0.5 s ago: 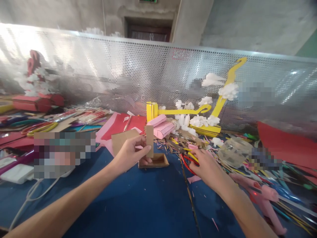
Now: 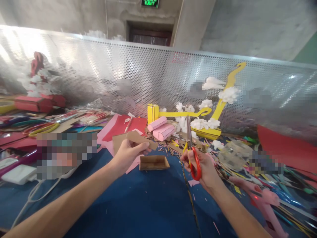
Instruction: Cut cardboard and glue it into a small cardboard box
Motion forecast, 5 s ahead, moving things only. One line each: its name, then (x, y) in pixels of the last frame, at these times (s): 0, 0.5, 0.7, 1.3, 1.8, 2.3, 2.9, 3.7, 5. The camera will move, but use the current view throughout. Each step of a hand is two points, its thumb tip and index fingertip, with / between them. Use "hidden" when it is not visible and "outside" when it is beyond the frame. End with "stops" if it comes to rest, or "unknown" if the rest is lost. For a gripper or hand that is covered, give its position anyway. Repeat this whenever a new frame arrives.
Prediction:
narrow cardboard strip: (141, 139) (141, 140) (143, 141) (145, 143) (145, 143) (145, 142) (147, 138) (147, 137) (148, 142)
scissors with red and yellow handles: (191, 151) (167, 167) (166, 168) (166, 175) (167, 172) (168, 170) (173, 163) (178, 158) (170, 165)
left hand: (150, 143)/(148, 145) (148, 140)/(147, 141) (150, 142)/(149, 143) (152, 143)/(151, 143) (153, 143)/(152, 144) (152, 143)/(152, 146) (154, 143)/(151, 146) (153, 146)/(154, 141) (151, 143)/(144, 134)
right hand: (185, 151)/(185, 159) (160, 173)/(161, 173) (159, 175)/(157, 173) (154, 185)/(159, 181) (154, 183)/(160, 181) (155, 181)/(161, 182) (163, 169)/(169, 165) (167, 167)/(172, 159) (161, 170)/(162, 163)

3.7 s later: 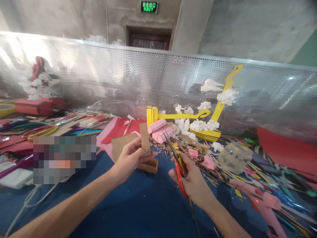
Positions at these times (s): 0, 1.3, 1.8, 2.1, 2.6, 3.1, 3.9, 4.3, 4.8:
narrow cardboard strip: (145, 139) (146, 144) (146, 143) (146, 145) (147, 147) (147, 149) (146, 148) stops
scissors with red and yellow handles: (177, 161) (169, 168) (172, 163) (168, 164) (167, 166) stops
left hand: (152, 149)/(152, 143) (150, 146)/(143, 137) (149, 146)/(148, 141) (150, 149)/(151, 146) (151, 155)/(151, 154) (152, 157)/(153, 155) (151, 156)/(153, 153) (152, 156)/(153, 152) (151, 154)/(153, 151)
right hand: (166, 170)/(171, 162) (160, 174)/(161, 166) (165, 175)/(174, 165) (163, 176)/(171, 163) (161, 178)/(169, 168) (160, 180)/(170, 176) (161, 180)/(171, 177) (164, 178)/(171, 177) (161, 182)/(166, 167)

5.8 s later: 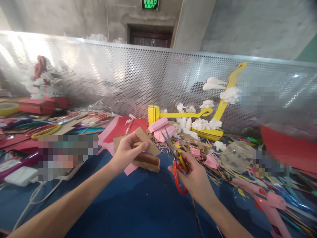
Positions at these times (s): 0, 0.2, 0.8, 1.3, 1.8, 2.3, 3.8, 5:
small open cardboard box: (147, 163) (147, 163) (147, 163) (147, 163) (147, 163) (147, 163) (147, 163) (159, 161)
narrow cardboard strip: (147, 141) (144, 141) (145, 144) (148, 146) (148, 146) (147, 146) (146, 141) (175, 151)
scissors with red and yellow handles: (176, 157) (168, 163) (171, 161) (172, 164) (172, 165) (171, 166) (178, 158) (185, 173)
left hand: (149, 144)/(147, 141) (150, 149)/(149, 146) (152, 153)/(155, 152) (153, 154)/(156, 153) (153, 155)/(155, 155) (152, 155)/(153, 155) (146, 141)/(142, 131) (151, 165)/(153, 151)
right hand: (169, 167)/(175, 161) (166, 171)/(172, 162) (167, 169)/(175, 159) (174, 170)/(177, 169) (172, 173)/(179, 175) (168, 175)/(179, 178) (178, 166)/(182, 164) (182, 158)/(180, 158)

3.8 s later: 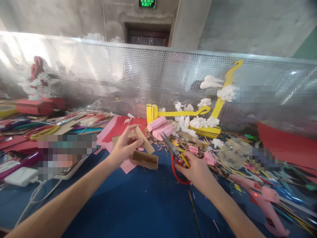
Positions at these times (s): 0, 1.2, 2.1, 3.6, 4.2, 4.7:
small open cardboard box: (145, 160) (156, 159) (160, 159) (159, 162) (150, 152) (147, 146)
narrow cardboard strip: (144, 140) (173, 149) (160, 157) (159, 159) (172, 154) (161, 184)
scissors with red and yellow handles: (176, 155) (181, 172) stops
pink hot glue gun: (259, 192) (259, 192) (259, 192) (259, 192) (259, 192) (265, 199)
left hand: (144, 140)/(141, 129) (150, 163)/(151, 150) (157, 162)/(157, 156) (158, 161)/(158, 156) (145, 152)/(151, 148) (143, 141)/(146, 140)
right hand: (176, 164)/(180, 162) (180, 155)/(178, 155) (175, 160)/(170, 160) (171, 162)/(168, 162) (177, 158)/(176, 157) (270, 218)/(279, 225)

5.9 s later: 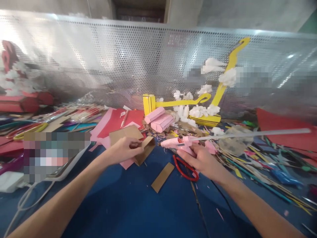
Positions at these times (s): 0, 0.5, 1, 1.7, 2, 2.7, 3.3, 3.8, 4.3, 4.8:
small open cardboard box: (144, 150) (149, 157) stops
pink hot glue gun: (182, 144) (182, 152) stops
left hand: (143, 150)/(145, 152) (148, 154)/(150, 154) (150, 156)/(149, 154) stops
right hand: (179, 150)/(189, 159) (180, 157)/(183, 161) (179, 157)/(180, 158) (179, 157)/(178, 157) (179, 156)/(178, 156) (179, 156)/(181, 159) (180, 156)/(181, 158) (179, 158)/(182, 161) (179, 158)/(182, 163) (179, 157)/(180, 160)

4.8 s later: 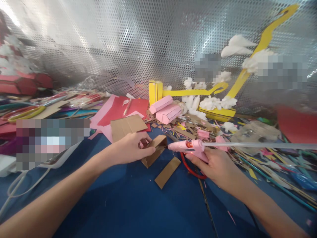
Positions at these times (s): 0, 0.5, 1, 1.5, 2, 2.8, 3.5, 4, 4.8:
pink hot glue gun: (191, 147) (190, 148) (189, 149) (188, 150) (188, 151) (186, 153) (185, 155) (185, 155) (185, 157)
right hand: (188, 152)/(188, 154) (187, 152)/(191, 161) (187, 154)/(191, 162) (186, 155)/(196, 166) (185, 156)/(198, 168) (184, 159)/(193, 168) (182, 160)/(182, 162) (181, 161)/(186, 167) (180, 163)/(184, 167)

